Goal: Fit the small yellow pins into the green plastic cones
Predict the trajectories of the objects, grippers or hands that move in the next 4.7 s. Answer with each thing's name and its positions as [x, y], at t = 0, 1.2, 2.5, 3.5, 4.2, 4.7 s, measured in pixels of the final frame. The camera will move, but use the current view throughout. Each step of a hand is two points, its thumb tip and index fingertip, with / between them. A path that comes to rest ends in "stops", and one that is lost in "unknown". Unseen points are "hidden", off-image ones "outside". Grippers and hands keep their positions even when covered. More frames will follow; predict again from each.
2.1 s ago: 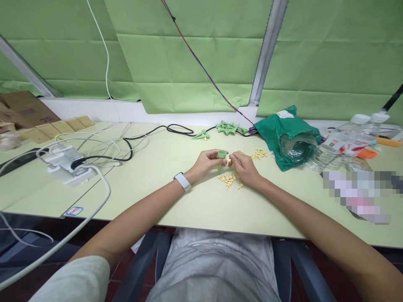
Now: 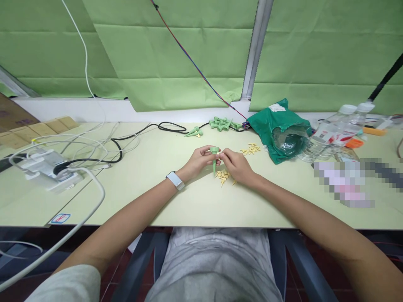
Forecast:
green plastic cone: [215, 157] [216, 156] [217, 157] [215, 154] [214, 154] [209, 149]
left hand: [220, 156]/[221, 153] [220, 159]/[221, 152] [223, 158]/[221, 158] [222, 157]/[219, 156] [222, 159]/[217, 155] [209, 152]/[207, 150]

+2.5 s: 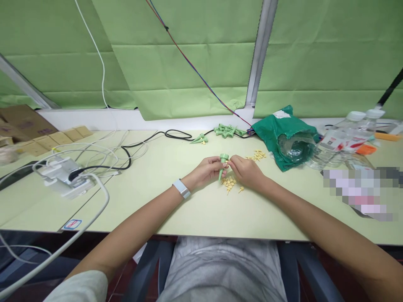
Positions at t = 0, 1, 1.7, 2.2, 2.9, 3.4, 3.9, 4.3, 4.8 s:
green plastic cone: [223, 164] [221, 160] [220, 161] [215, 156] [194, 133] [199, 136] stops
small yellow pin: [228, 162] [227, 160] [227, 161] [218, 160] [197, 135] hidden hidden hidden hidden
left hand: [229, 165]/[228, 165] [228, 164]/[226, 162] [229, 166]/[223, 162] [215, 159]/[213, 156] [197, 133]/[192, 135] [198, 136]/[196, 135] [223, 138]/[224, 133] [227, 138]/[225, 132] [217, 135]/[215, 130]
right hand: [229, 163]/[231, 167] [227, 164]/[230, 169] [225, 161]/[230, 169] [229, 162]/[234, 169] [231, 163]/[232, 168] [232, 162]/[233, 167] [244, 154]/[242, 156] [261, 145]/[255, 146] [249, 154]/[248, 155]

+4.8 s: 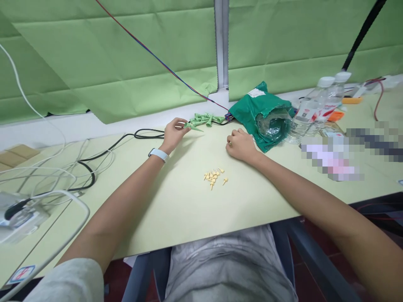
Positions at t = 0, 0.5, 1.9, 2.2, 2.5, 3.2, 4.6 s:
green plastic cone: [192, 127] [203, 151] [203, 157] stops
small yellow pin: hidden [223, 140] [208, 154] stops
left hand: [191, 129]/[188, 123] [203, 150]/[202, 143] [205, 157]/[209, 145] [204, 158]/[207, 145] [204, 158]/[207, 145] [203, 155]/[205, 143] [204, 154]/[200, 153]
right hand: [228, 144]/[229, 144] [224, 141]/[221, 140] [209, 155]/[210, 154] [210, 154]/[210, 154] [210, 154]/[208, 154] [209, 153]/[206, 153] [205, 154]/[210, 153]

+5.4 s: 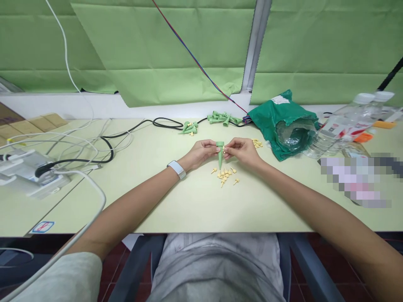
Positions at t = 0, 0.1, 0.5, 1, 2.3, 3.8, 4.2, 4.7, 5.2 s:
green plastic cone: [220, 152] [221, 151] [211, 142] [212, 142] [213, 146] [216, 149] stops
small yellow pin: [224, 149] [225, 148] [216, 138] [216, 138] [218, 146] [220, 149] stops
small yellow pin: hidden hidden hidden [214, 171] [225, 148] stops
left hand: [221, 149]/[218, 148] [222, 149]/[218, 147] [214, 140]/[207, 140] [213, 140]/[206, 138] [218, 150]/[216, 144] [221, 152]/[220, 148] stops
right hand: [222, 149]/[226, 150] [221, 149]/[227, 150] [223, 158]/[222, 158] [217, 169]/[215, 172] [226, 149]/[227, 150] [226, 147]/[226, 155] [226, 146]/[226, 157] [227, 147]/[228, 155] [223, 150]/[223, 151]

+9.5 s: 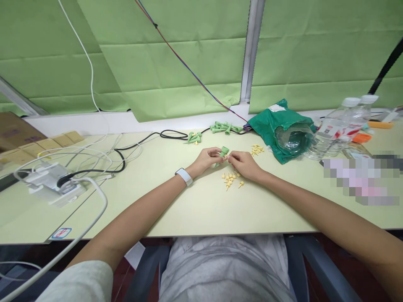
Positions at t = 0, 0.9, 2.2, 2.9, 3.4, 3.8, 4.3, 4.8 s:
green plastic cone: [224, 153] [195, 141] stops
small yellow pin: [225, 159] [196, 146] hidden hidden hidden hidden hidden hidden
small yellow pin: [227, 157] [198, 146] hidden hidden hidden hidden hidden hidden
green plastic cone: hidden hidden [229, 130] [219, 147] [216, 149] [210, 145] stops
small yellow pin: hidden hidden hidden hidden hidden hidden [250, 152] [240, 154]
left hand: [227, 160]/[225, 156] [194, 146]/[193, 144] [196, 149]/[198, 146] [209, 154]/[211, 144] [216, 154]/[218, 146] [212, 147]/[210, 136] [211, 148]/[212, 139] [212, 149]/[213, 140]
right hand: [227, 156]/[232, 165] [228, 161]/[230, 165] [227, 137]/[227, 136] [232, 152]/[223, 147] [242, 153]/[234, 152] [255, 152]/[249, 148] [251, 155]/[245, 154] [243, 153]/[239, 154]

